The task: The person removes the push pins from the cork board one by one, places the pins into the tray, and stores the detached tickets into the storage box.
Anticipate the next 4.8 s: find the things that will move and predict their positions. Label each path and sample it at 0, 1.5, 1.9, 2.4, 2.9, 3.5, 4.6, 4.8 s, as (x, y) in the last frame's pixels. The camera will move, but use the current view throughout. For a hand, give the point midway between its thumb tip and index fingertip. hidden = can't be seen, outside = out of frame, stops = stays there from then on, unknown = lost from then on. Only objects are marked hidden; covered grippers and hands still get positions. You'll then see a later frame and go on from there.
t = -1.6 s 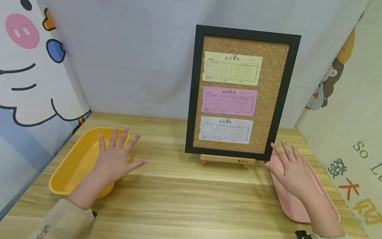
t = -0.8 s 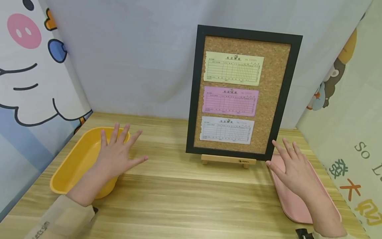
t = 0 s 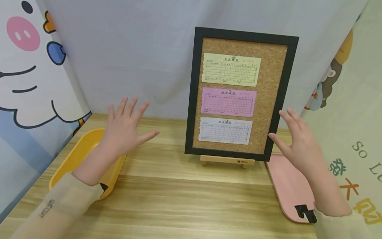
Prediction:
left hand: (154, 117) (197, 89) (201, 88) (204, 88) (205, 83) stops
right hand: (268, 123) (243, 66) (234, 64) (232, 64) (230, 62) stops

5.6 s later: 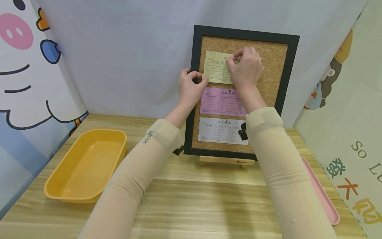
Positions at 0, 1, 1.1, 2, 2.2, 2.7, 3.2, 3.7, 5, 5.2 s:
yellow paper ticket: (228, 68) (229, 68) (230, 68) (222, 62) (220, 61) (213, 57) (203, 58) (185, 67) (138, 105) (133, 114)
small metal push pin: (233, 55) (234, 55) (235, 55) (249, 53) (256, 53) (271, 58) (285, 67) (305, 81) (295, 130) (291, 136)
left hand: (203, 81) (203, 81) (202, 81) (194, 75) (191, 74) (182, 70) (170, 69) (153, 75) (115, 91) (112, 93)
right hand: (231, 60) (232, 60) (233, 60) (248, 57) (254, 56) (269, 61) (284, 69) (300, 83) (288, 131) (285, 137)

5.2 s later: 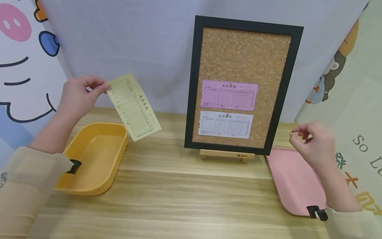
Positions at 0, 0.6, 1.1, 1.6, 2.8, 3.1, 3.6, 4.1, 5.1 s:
yellow paper ticket: (133, 108) (117, 122) (103, 135) (95, 148) (99, 162) stops
small metal push pin: (292, 131) (287, 147) (285, 153) (286, 162) (286, 168) (286, 168) (288, 169) stops
left hand: (112, 87) (104, 98) (98, 109) (95, 121) (102, 140) (103, 139) (106, 133) (112, 126) (127, 113)
right hand: (286, 132) (280, 147) (279, 154) (279, 159) (280, 167) (279, 166) (280, 167) (282, 161) (284, 139)

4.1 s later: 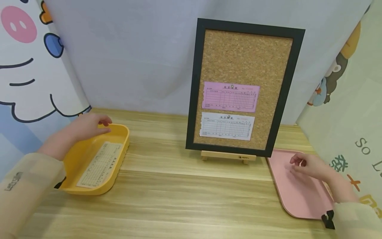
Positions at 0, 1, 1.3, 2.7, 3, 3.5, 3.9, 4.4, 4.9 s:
left hand: (114, 126) (129, 113) (135, 111) (180, 106) (188, 107) (198, 111) (201, 114) (202, 113) (203, 109)
right hand: (283, 163) (286, 141) (284, 135) (252, 105) (244, 100) (236, 93) (233, 92) (231, 90) (229, 89)

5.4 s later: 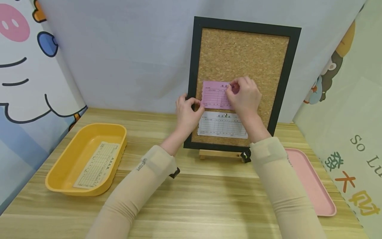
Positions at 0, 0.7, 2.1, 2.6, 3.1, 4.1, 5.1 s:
pink paper ticket: (226, 96) (226, 96) (226, 96) (228, 96) (227, 95) (212, 90) (195, 90)
small metal push pin: (230, 84) (229, 84) (230, 85) (232, 87) (238, 88) (258, 86) (282, 91)
left hand: (199, 107) (199, 107) (199, 107) (199, 107) (197, 106) (183, 94) (164, 87)
right hand: (227, 87) (227, 87) (227, 87) (229, 90) (234, 90) (253, 88) (278, 93)

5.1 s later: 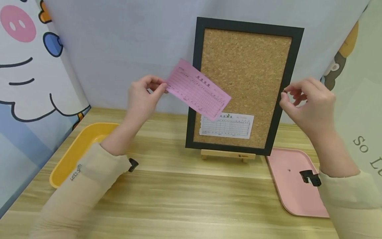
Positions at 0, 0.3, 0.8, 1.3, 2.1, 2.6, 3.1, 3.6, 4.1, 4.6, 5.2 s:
pink paper ticket: (198, 90) (187, 93) (171, 103) (152, 113) (127, 128) (109, 134) (99, 142) (97, 152) (101, 159) (101, 162) (100, 165)
small metal push pin: (284, 92) (294, 97) (308, 108) (310, 119) (302, 134) (297, 144) (293, 151) (290, 156) (286, 162) (287, 166) (288, 167)
left hand: (166, 87) (157, 87) (143, 87) (131, 91) (115, 102) (105, 106) (101, 117) (102, 126) (104, 135) (105, 139) (107, 138)
right hand: (280, 93) (289, 98) (301, 109) (303, 119) (296, 134) (290, 144) (287, 151) (282, 155) (279, 160) (280, 165) (280, 166)

